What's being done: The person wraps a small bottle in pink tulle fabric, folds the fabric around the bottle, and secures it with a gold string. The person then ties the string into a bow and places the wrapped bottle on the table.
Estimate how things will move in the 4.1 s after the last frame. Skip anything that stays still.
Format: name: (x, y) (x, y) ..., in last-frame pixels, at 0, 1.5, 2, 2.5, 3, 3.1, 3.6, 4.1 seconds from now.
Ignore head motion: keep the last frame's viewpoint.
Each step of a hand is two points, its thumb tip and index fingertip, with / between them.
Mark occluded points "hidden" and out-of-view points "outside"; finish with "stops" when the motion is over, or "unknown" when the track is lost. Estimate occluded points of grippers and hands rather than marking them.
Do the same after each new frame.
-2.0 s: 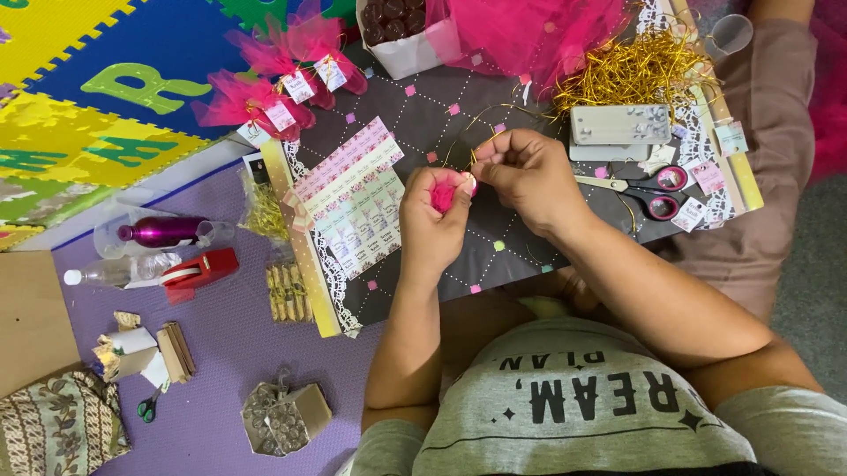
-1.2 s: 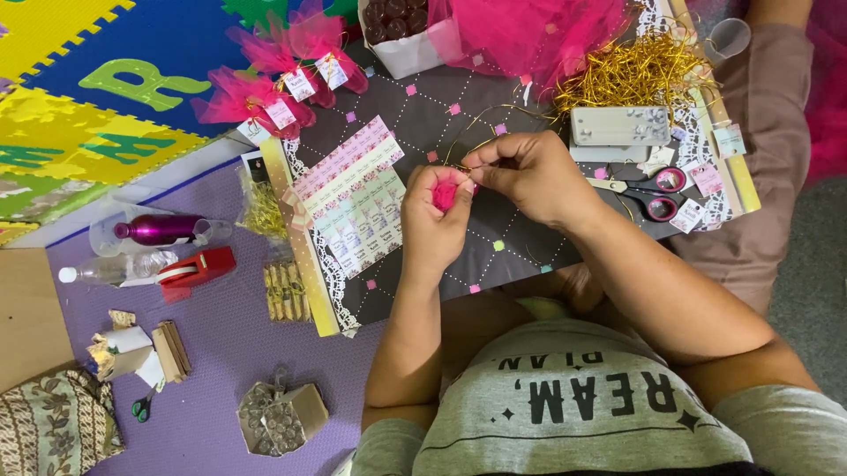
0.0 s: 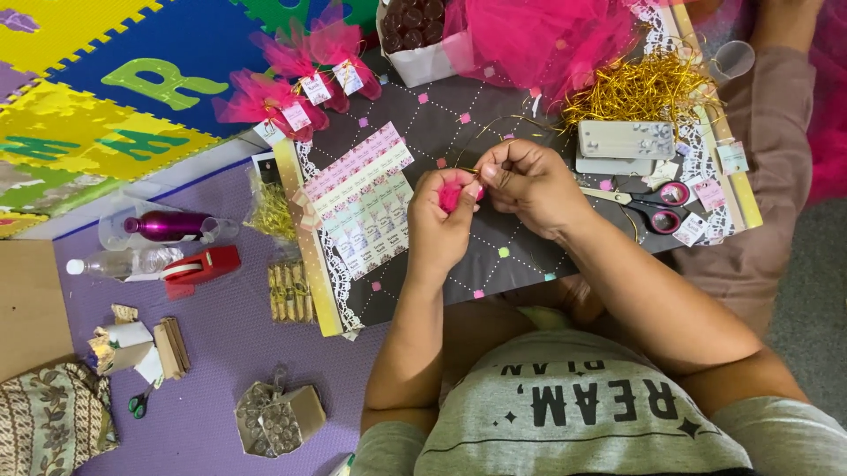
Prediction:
gold string: (472, 172) (473, 183) (476, 189) (478, 193) (482, 202) (482, 197) (476, 177) (482, 175)

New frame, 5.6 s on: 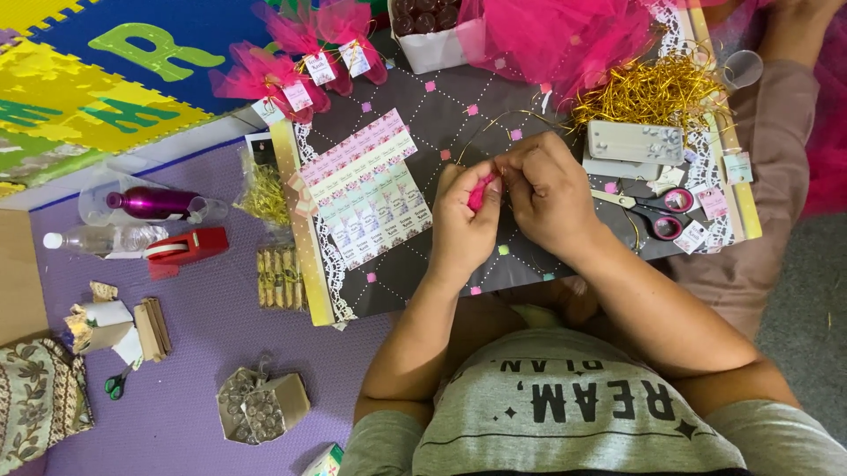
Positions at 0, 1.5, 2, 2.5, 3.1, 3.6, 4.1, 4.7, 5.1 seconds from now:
gold string: (494, 161) (482, 145) (487, 163) (484, 165) (480, 167) (485, 176) (499, 184) (508, 210) (470, 162)
left hand: (496, 186)/(500, 166) (496, 189)/(453, 127) (489, 175)/(481, 157) (477, 168)/(488, 159) (464, 165)/(472, 170) (462, 166)/(469, 168) (448, 163)/(457, 169) (448, 162)/(457, 174) (453, 151)/(463, 162)
right hand: (506, 157)/(500, 162) (506, 157)/(501, 160) (495, 158)/(495, 163) (496, 163)/(492, 164) (493, 177)/(493, 173) (495, 182)/(496, 179) (522, 169)/(524, 168) (530, 207)/(538, 204) (507, 212)/(514, 157)

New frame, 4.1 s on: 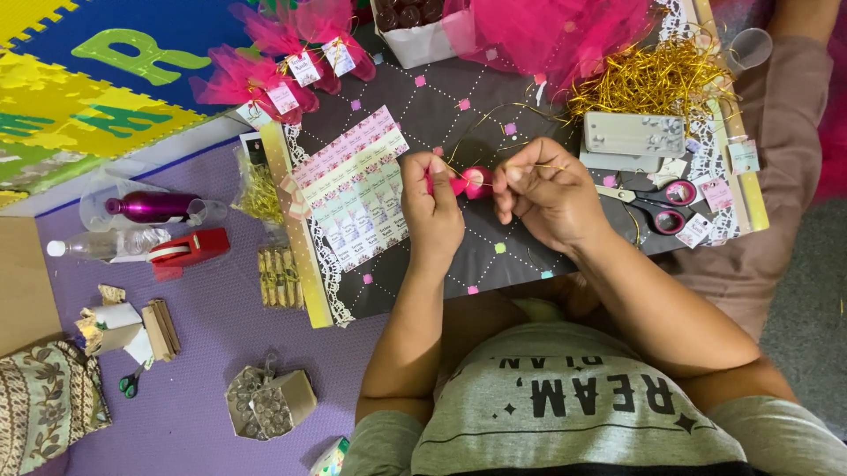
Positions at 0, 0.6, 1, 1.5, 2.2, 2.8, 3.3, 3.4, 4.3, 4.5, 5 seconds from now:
small bottle wrapped in pink tulle: (470, 184) (479, 191) (479, 183) (476, 159) (484, 171) (487, 185) (483, 172) (483, 170) (479, 165) (477, 165) (487, 172)
gold string: (487, 184) (497, 209) (457, 162) (506, 183) (520, 196) (498, 159) (508, 163) (508, 161) (504, 168) (504, 167) (509, 173)
left hand: (435, 164)/(445, 169) (436, 162)/(445, 175) (440, 152)/(450, 162) (489, 185)/(471, 170) (494, 175)/(482, 160) (489, 182)/(488, 163) (500, 190)/(474, 174) (500, 190)/(478, 179) (496, 189)/(480, 194) (494, 188)/(473, 187) (498, 197)/(478, 182)
right hand: (510, 168)/(512, 166) (519, 205)/(528, 203) (498, 211)/(504, 155) (481, 192)/(490, 169) (485, 198)/(491, 177) (494, 192)/(491, 168) (500, 183)/(501, 179) (500, 183)/(501, 179) (498, 185)/(503, 184) (523, 179)/(548, 161) (524, 178)/(526, 149)

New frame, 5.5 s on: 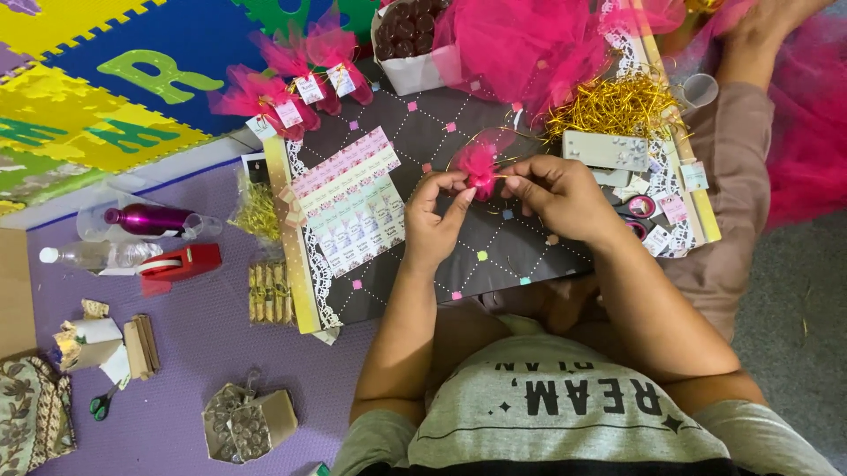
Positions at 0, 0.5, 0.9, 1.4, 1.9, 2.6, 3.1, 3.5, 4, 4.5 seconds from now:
gold string: (498, 176) (497, 179) (498, 182) (500, 177) (497, 169) (504, 170) (497, 160) (496, 158) (497, 158) (465, 198)
left hand: (474, 189)/(466, 176) (472, 190)/(468, 177) (462, 191)/(468, 183) (450, 192)/(459, 198) (469, 193)/(459, 172) (468, 202)/(463, 185) (476, 195)/(464, 183) (462, 193)/(453, 178) (464, 196)/(463, 199) (442, 190)/(449, 199)
right hand: (511, 183)/(505, 182) (518, 188)/(510, 191) (511, 190)/(518, 196) (511, 172)/(522, 190) (502, 170)/(515, 187) (528, 165)/(518, 184) (518, 161)/(508, 149) (523, 158)/(508, 147) (527, 152)/(512, 148) (523, 149)/(513, 160)

